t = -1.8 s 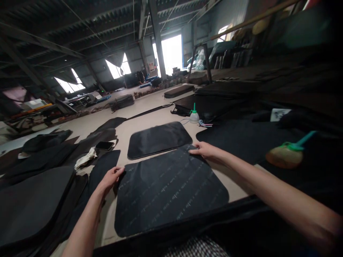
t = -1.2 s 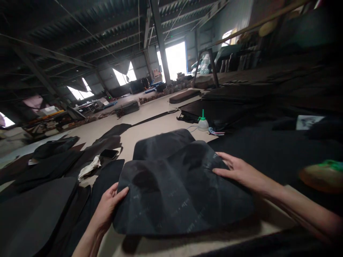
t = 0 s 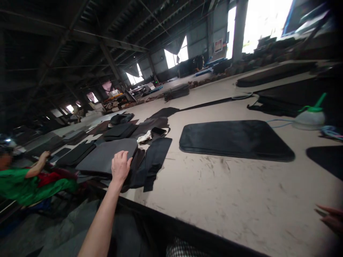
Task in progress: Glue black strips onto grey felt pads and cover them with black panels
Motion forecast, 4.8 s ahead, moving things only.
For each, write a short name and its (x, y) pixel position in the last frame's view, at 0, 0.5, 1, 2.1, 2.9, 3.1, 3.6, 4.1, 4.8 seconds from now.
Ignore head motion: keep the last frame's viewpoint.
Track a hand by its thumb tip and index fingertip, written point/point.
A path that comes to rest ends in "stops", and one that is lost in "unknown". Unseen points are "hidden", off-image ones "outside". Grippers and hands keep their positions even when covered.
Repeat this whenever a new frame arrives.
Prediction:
plain black panel: (106, 156) (104, 155) (137, 135) (236, 205) (228, 202) stops
amber glue bottle with green nozzle: hidden hidden hidden hidden hidden hidden (213, 189) (178, 191) (185, 159)
left hand: (132, 159)/(129, 153) (125, 159)/(126, 159) (116, 123)/(114, 115) (224, 223)/(224, 197) (221, 217)/(223, 197) (218, 214)/(221, 195) (222, 215)/(215, 194) (207, 205)/(205, 187) (218, 210)/(211, 187)

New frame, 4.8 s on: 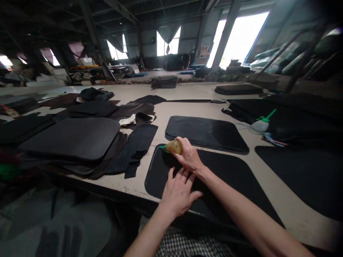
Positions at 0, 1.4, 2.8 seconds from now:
amber glue bottle with green nozzle: (175, 147) outside (174, 181)
left hand: (204, 194)/(198, 173) (201, 194)/(201, 178) (119, 185)/(132, 175)
right hand: (172, 150)/(175, 141) outside (170, 183)/(173, 168)

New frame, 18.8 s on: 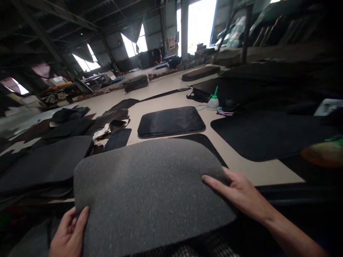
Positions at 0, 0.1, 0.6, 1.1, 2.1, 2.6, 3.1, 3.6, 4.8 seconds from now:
grey felt pad: (153, 196) (164, 173) (173, 163) (174, 163) (174, 163) (176, 162) (180, 163) (179, 164) (175, 163)
left hand: (94, 202)/(90, 197) (105, 186)/(102, 183) (130, 166)/(128, 163) (132, 166)/(128, 163) (133, 166)/(130, 163) (134, 167)/(131, 165) (132, 166)/(131, 165) (133, 168)/(131, 165) (152, 163)/(151, 151)
right hand: (206, 178)/(198, 171) (211, 166)/(205, 157) (212, 161)/(213, 150) (213, 164)/(215, 153) (215, 165)/(218, 155) (214, 166)/(218, 156) unknown

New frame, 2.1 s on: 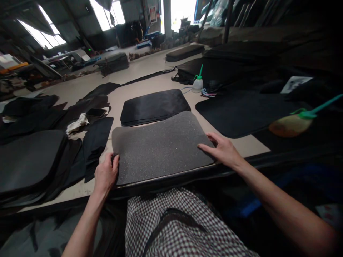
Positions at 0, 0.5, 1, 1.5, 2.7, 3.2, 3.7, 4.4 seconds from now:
amber glue bottle with green nozzle: (290, 126) (290, 126) (290, 126) (290, 126) (290, 126) (290, 126) (305, 121) (151, 133)
left hand: (118, 157)/(114, 154) (118, 158)/(116, 156) (116, 157)/(115, 156) (118, 159)/(115, 156) (138, 151)/(137, 139) (137, 156)/(139, 146) (139, 153)/(138, 141) (153, 158)/(147, 144)

